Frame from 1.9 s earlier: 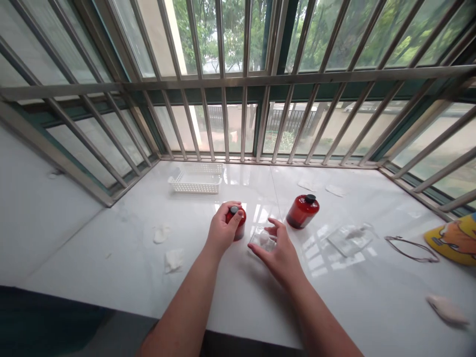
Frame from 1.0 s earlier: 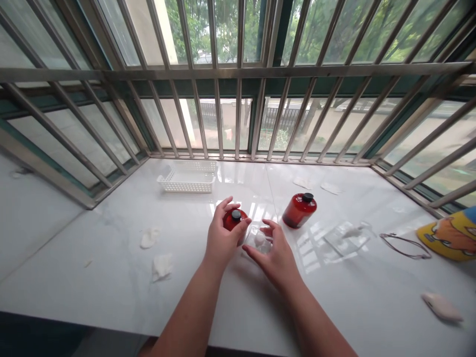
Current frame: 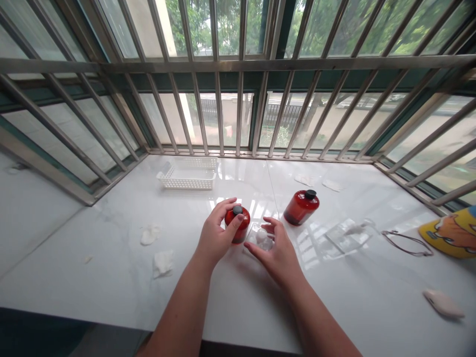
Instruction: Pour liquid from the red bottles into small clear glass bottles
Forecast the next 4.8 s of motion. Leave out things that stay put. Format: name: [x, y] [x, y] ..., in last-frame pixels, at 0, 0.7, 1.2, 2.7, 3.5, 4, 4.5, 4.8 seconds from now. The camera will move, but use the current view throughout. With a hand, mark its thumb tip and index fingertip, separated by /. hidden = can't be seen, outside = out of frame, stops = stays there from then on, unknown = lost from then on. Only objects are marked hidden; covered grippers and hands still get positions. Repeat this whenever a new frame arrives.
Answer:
black bottle cap: [237, 210] [237, 210] [203, 204] [196, 227] stops
square clear glass bottle: [259, 240] [259, 240] [259, 240] [257, 250] stops
white pump top: [261, 236] [261, 236] [261, 236] [253, 247] stops
left hand: [241, 215]/[241, 208] [241, 212]/[231, 206] [209, 206]/[201, 199] [252, 253]/[252, 254] [269, 263]/[256, 245] [262, 262]/[253, 249] [260, 260]/[250, 243] [259, 257]/[248, 250]
right hand: [247, 242]/[264, 220] [247, 242]/[263, 220] [247, 242]/[263, 221] [248, 264]/[253, 222] [247, 261]/[256, 221] stops

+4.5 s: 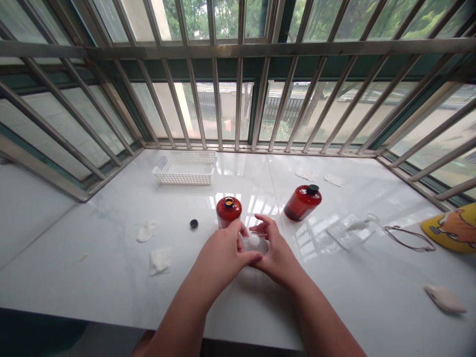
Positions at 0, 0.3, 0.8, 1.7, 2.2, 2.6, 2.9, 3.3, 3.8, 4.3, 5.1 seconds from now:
white pump top: [254, 240] [254, 240] [254, 240] [254, 239] [254, 240] [255, 232] [257, 233] [211, 216] [153, 222] [154, 224] [156, 227]
left hand: [259, 257]/[249, 240] [258, 255]/[248, 247] [263, 261]/[245, 242] [260, 261]/[250, 234] [258, 252]/[256, 239] [258, 240]/[254, 233] [260, 244]/[258, 238] [216, 223]/[205, 218] [154, 225]/[152, 218] [181, 217]/[178, 209] [236, 219]/[217, 197]

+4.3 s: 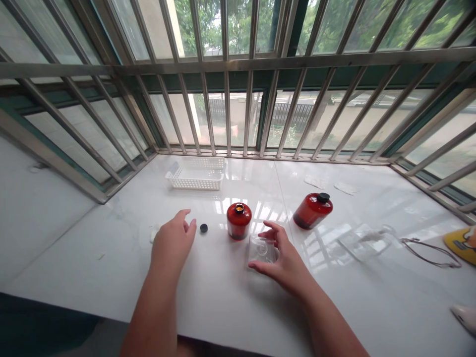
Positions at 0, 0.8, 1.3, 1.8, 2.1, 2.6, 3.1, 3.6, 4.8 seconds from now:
red bottle: [239, 221] [233, 215] [270, 240] [289, 256] [294, 246] [298, 234] [280, 232] [287, 229] [288, 228]
square clear glass bottle: [262, 251] [260, 249] [260, 249] [260, 249] [260, 249] [254, 245] [249, 226] [253, 230] [253, 236]
left hand: [193, 221]/[189, 213] [246, 225]/[228, 203] [288, 266]/[262, 217] [314, 296]/[290, 230] [285, 295]/[267, 218] [260, 260]/[253, 232] [260, 241]/[243, 215] [264, 244]/[248, 213] [265, 252]/[253, 219]
right hand: [250, 263]/[264, 224] [249, 268]/[263, 225] [265, 261]/[286, 224] [268, 269]/[290, 225] [271, 256]/[306, 228] [282, 239]/[303, 220] [271, 241]/[287, 217] [280, 237]/[296, 217] [292, 234]/[290, 218]

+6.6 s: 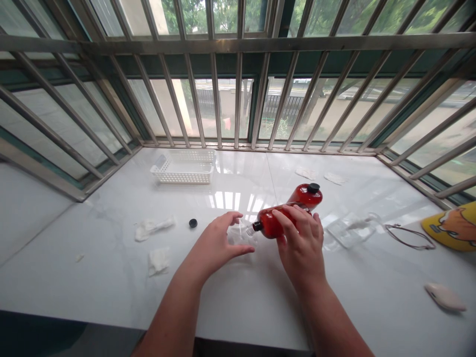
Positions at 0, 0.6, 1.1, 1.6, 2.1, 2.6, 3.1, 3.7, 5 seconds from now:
red bottle: [276, 222] [274, 221] [269, 225] [269, 224] [293, 204] [282, 204] [281, 206] stops
square clear glass bottle: [242, 233] [243, 232] [235, 224] [233, 217] [239, 222] [239, 227] [239, 229] stops
left hand: [255, 249]/[244, 218] [257, 249]/[245, 216] [244, 236]/[230, 208] [242, 226]/[222, 199] [247, 234]/[226, 199] [254, 238]/[234, 201] [253, 237]/[235, 204] [252, 235]/[238, 206] [251, 236]/[239, 208]
right hand: [284, 227]/[274, 213] [275, 229]/[281, 208] [264, 236]/[276, 211] [257, 231]/[277, 214] [282, 216]/[306, 188] [281, 209]/[286, 189] [285, 208]/[282, 190] [284, 208]/[278, 192] [285, 208]/[275, 196]

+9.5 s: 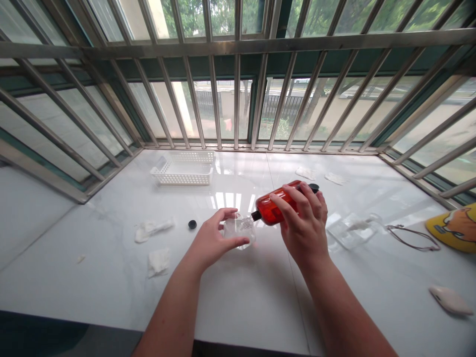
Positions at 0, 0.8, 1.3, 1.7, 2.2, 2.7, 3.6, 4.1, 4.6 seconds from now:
red bottle: [279, 204] [279, 204] [279, 204] [279, 204] [280, 206] [278, 207] [272, 199] [270, 197] [268, 196]
right hand: [287, 209]/[272, 197] [288, 209]/[273, 198] [290, 210]/[272, 199] [289, 210]/[272, 199] [289, 210]/[272, 200] [287, 212]/[270, 202] [280, 204]/[262, 198] [277, 202]/[260, 198] [275, 201]/[256, 199]

